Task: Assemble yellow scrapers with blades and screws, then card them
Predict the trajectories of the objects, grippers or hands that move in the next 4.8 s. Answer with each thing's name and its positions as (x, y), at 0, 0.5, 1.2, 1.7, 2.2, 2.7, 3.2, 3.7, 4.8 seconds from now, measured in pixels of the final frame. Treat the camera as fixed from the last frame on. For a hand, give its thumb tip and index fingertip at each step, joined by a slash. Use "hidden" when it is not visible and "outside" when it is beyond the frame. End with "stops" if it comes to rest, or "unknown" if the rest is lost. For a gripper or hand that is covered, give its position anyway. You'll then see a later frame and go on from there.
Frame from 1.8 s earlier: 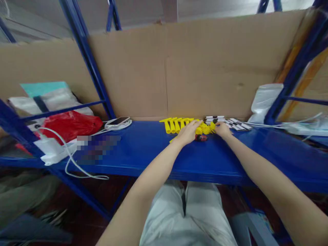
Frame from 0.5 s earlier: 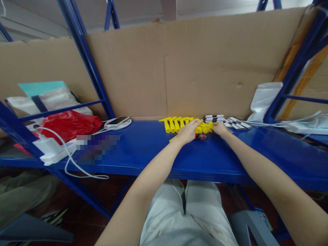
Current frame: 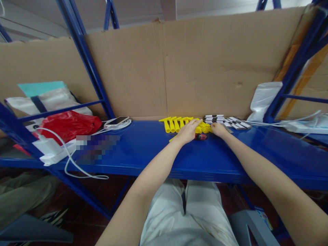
yellow T-shaped scraper body: (198, 128) (199, 126) (207, 120) (177, 120) (180, 120) (180, 120) (180, 120) (180, 120) (204, 117)
left hand: (192, 129)/(203, 120) (192, 129)/(203, 118) (194, 128)/(201, 118) (181, 122)/(183, 119) (187, 128)/(185, 118) (186, 129)/(184, 119) (185, 130)/(185, 121) (184, 127)/(185, 120) (199, 126)/(206, 120)
right hand: (212, 127)/(209, 130) (202, 119)/(198, 120) (224, 112)/(220, 110) (210, 119)/(207, 118) (207, 122)/(203, 122) (205, 124)/(202, 126) (203, 125)/(201, 128) (203, 126)/(201, 129) (208, 114)/(206, 112)

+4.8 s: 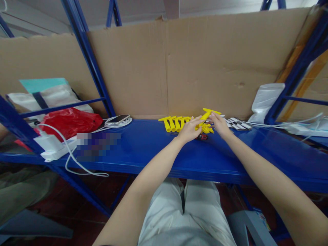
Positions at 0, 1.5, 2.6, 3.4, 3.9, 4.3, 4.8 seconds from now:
yellow T-shaped scraper body: (204, 117) (205, 119) (191, 126) stops
metal scraper blade: hidden hidden hidden (229, 124) (201, 118) (199, 123) (198, 123)
left hand: (199, 126)/(207, 120) (195, 128)/(200, 119) (193, 127)/(191, 125) (193, 127)/(191, 126) (194, 127)/(191, 126) (194, 127)/(191, 125) (193, 127)/(191, 123)
right hand: (209, 114)/(207, 112) (217, 113)/(216, 112) (211, 120)/(208, 122) (223, 126)/(229, 126) (207, 120)/(208, 122) (201, 122)/(206, 125) (199, 123)/(205, 128)

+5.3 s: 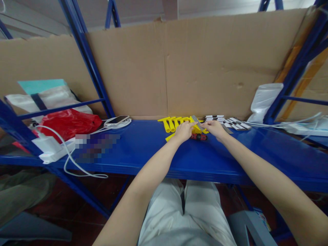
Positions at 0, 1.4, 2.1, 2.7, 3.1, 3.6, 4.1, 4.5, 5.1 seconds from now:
yellow T-shaped scraper body: (190, 126) (197, 130) stops
metal scraper blade: (198, 123) (207, 127) (204, 126) (202, 126) (202, 126) (203, 126) (202, 126) (202, 126) hidden
small yellow clamp plate: hidden hidden hidden hidden (210, 127) (218, 120) (214, 122) (210, 118) (202, 124)
left hand: (192, 127)/(196, 122) (199, 131)/(205, 127) (197, 130)/(203, 125) (196, 130)/(201, 124) (196, 130)/(201, 124) (196, 129)/(201, 124) (195, 130)/(201, 124) (195, 130)/(201, 124) (196, 130)/(197, 123)
right hand: (197, 124)/(203, 129) (205, 124)/(206, 124) (211, 126)/(211, 130) (209, 129)/(210, 132) (213, 129)/(212, 133) (222, 117)/(220, 118) (213, 121)/(210, 116) (210, 118)/(210, 116) (201, 122)/(203, 123)

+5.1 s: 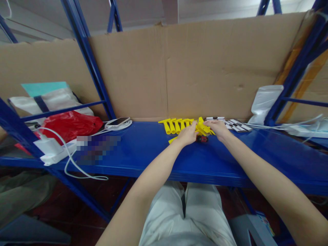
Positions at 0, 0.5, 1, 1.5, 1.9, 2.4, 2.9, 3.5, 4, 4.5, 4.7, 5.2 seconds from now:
yellow T-shaped scraper body: (196, 131) (196, 132) (196, 131) (197, 131) (197, 131) (197, 131) (197, 131) (197, 131) (198, 131) (198, 131) (194, 130) (184, 131)
small yellow clamp plate: (202, 126) (201, 127) (202, 128) (203, 128) (202, 128) (203, 128) (203, 129) (204, 131) (204, 129) (203, 129) (199, 127) (191, 116)
left hand: (197, 132)/(197, 125) (196, 132)/(199, 126) (197, 132)/(201, 128) (197, 131)/(202, 127) (197, 131)/(200, 129) (197, 132)/(201, 129) (197, 132)/(200, 130) (198, 133)/(202, 131) (197, 132)/(201, 128) (198, 132)/(200, 122) (194, 132)/(197, 121) (190, 123)/(194, 117)
right hand: (201, 123)/(204, 125) (199, 125)/(203, 126) (202, 123)/(204, 124) (202, 124)/(203, 127) (222, 130)/(217, 130) (216, 132)/(215, 133) (212, 126)/(212, 127) (203, 124)/(203, 125) (202, 124)/(203, 124) (199, 124)/(202, 127) (210, 122)/(208, 125) (221, 132)/(219, 132)

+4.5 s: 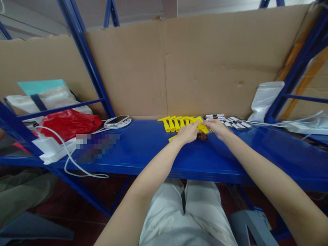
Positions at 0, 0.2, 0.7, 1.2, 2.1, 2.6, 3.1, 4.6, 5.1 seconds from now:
yellow T-shaped scraper body: (197, 128) (194, 128) (184, 129) (185, 133) (188, 134) (189, 135) (189, 134) (184, 132) (184, 133)
metal scraper blade: hidden hidden hidden (189, 113) (194, 115) (195, 115) (196, 116) hidden hidden
small yellow clamp plate: (202, 126) (199, 124) (190, 113) (189, 117) (194, 119) (195, 120) (195, 120) (184, 119) (185, 120)
red and black screwdriver: (200, 137) (200, 137) (200, 137) (200, 137) (200, 137) (200, 137) (200, 137) (208, 120) (214, 113)
left hand: (198, 130)/(200, 120) (193, 130)/(197, 119) (190, 121)/(193, 115) (192, 126)/(190, 123) (196, 128)/(195, 125) (198, 129)/(197, 125) (199, 128)/(197, 125) (189, 125)/(187, 122) (189, 126)/(187, 124)
right hand: (199, 122)/(201, 124) (209, 119)/(208, 122) (221, 129)/(219, 130) (217, 130)/(218, 132) (204, 120)/(205, 122) (201, 121)/(203, 121) (201, 122)/(204, 117) (216, 106)/(224, 110) (232, 102)/(239, 105)

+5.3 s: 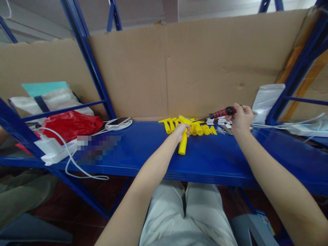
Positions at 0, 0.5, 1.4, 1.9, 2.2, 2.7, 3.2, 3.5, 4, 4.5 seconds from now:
right hand: (234, 105)/(240, 107) (232, 103)/(239, 107) (226, 103)/(226, 107) (227, 101)/(226, 109) (224, 104)/(229, 111) (228, 101)/(225, 110) unknown

